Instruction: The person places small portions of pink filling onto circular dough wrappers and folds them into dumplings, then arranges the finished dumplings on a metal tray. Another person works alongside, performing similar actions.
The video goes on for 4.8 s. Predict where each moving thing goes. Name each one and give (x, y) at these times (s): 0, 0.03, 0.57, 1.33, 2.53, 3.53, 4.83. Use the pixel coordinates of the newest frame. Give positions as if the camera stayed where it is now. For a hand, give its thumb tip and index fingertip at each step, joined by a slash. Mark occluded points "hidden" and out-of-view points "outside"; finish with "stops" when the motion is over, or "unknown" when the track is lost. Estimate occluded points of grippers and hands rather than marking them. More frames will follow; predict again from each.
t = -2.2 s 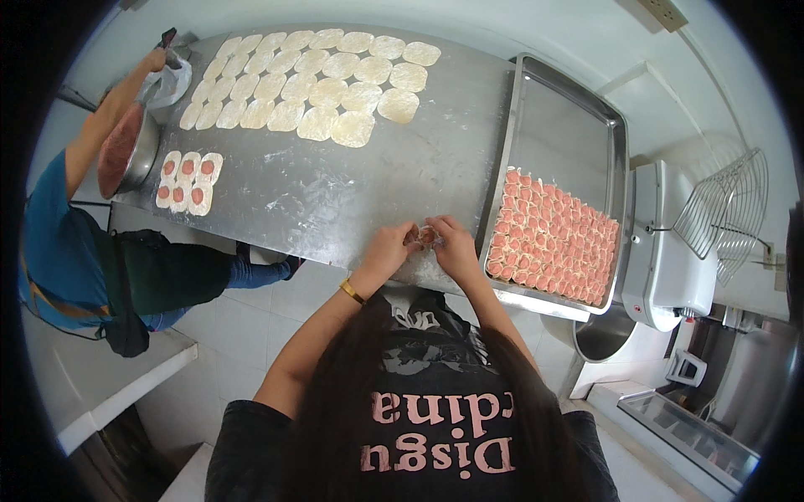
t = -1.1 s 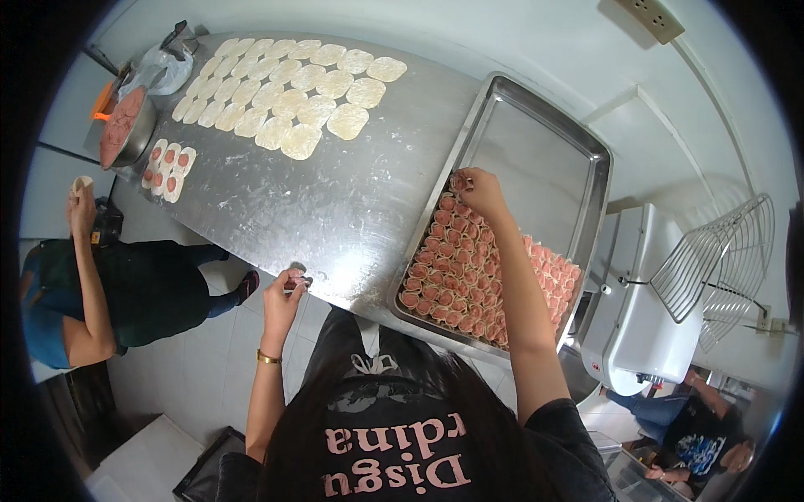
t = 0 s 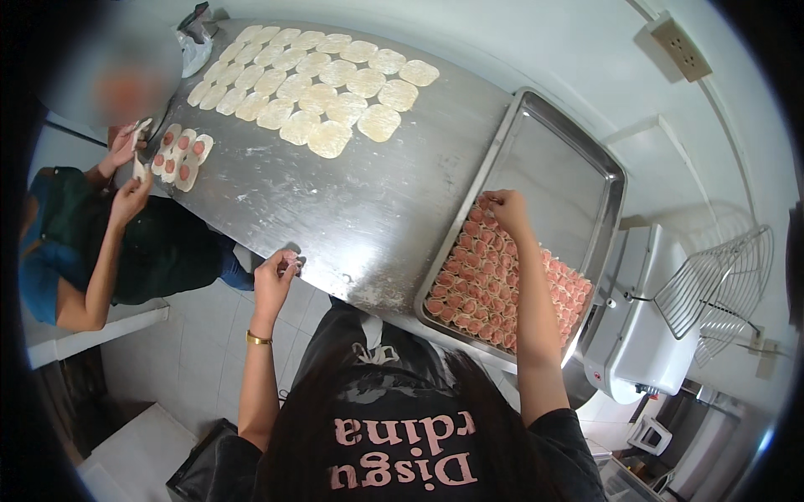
left hand: (295, 267)/(294, 257) (290, 263)/(289, 253) (236, 168)/(231, 166) (345, 198)/(347, 192) (305, 264)/(299, 258) (302, 262)/(297, 254) (293, 245)/(286, 234)
right hand: (490, 205)/(484, 197) (492, 205)/(486, 198) (538, 210)/(542, 197) (499, 204)/(488, 187) (493, 196)/(485, 182) (491, 201)/(483, 189) (488, 183)/(489, 187)

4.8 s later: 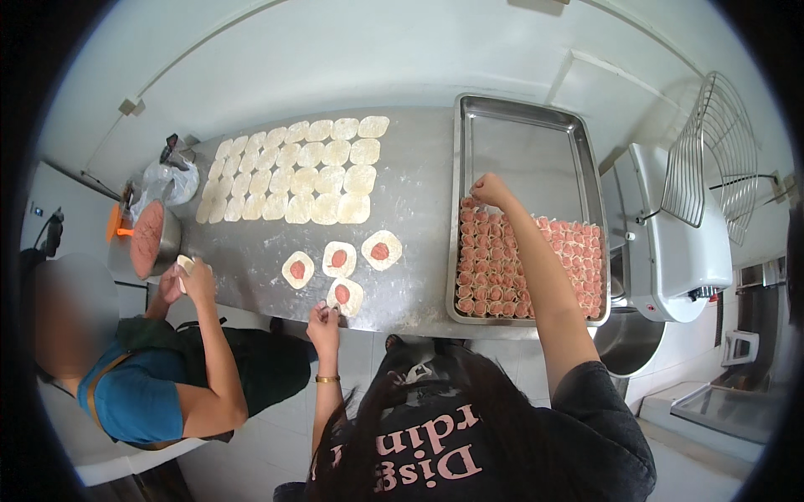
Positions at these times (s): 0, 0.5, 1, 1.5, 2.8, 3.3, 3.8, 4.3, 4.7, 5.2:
dough wrapper with pink filling: (344, 296) (349, 295) (366, 299) (375, 305) (388, 296) (399, 311) stops
left hand: (332, 311)/(323, 304) (340, 308)/(333, 301) (361, 309)/(355, 294) (366, 308)/(364, 300) (381, 305)/(379, 295) (397, 319)/(395, 309) (411, 314)/(401, 306) (411, 314)/(403, 304) (409, 315)/(402, 302) (404, 311)/(400, 300)
right hand: (472, 192)/(475, 195) (472, 196)/(468, 186) (392, 296)/(393, 286) (396, 301)/(401, 291) (409, 304)/(409, 294) (415, 313)/(410, 298) (423, 312)/(414, 299) (419, 304)/(412, 294) stops

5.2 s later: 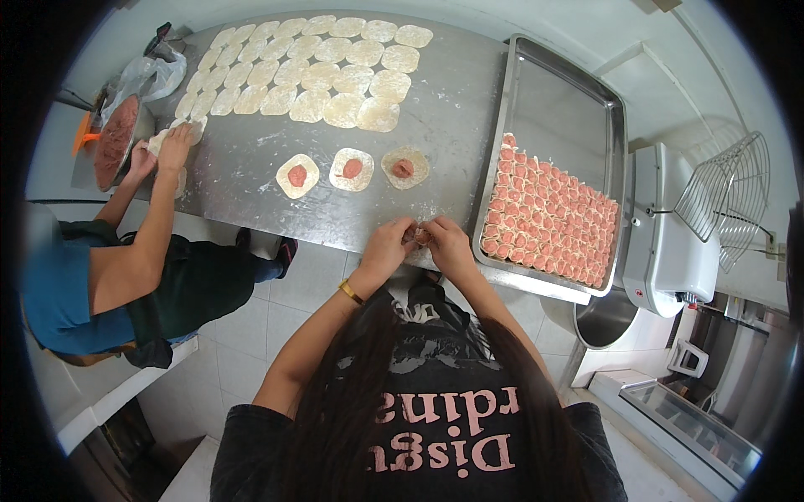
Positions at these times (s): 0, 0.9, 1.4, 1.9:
dough wrapper with pink filling: (418, 235) (462, 193) (505, 128) (504, 129)
left hand: (414, 240)/(412, 227) (339, 229)/(335, 218) (281, 209)/(271, 208) (282, 203)/(271, 202)
right hand: (433, 241)/(422, 225) (461, 195)/(462, 181) (510, 134)/(505, 122) (503, 137)/(504, 125)

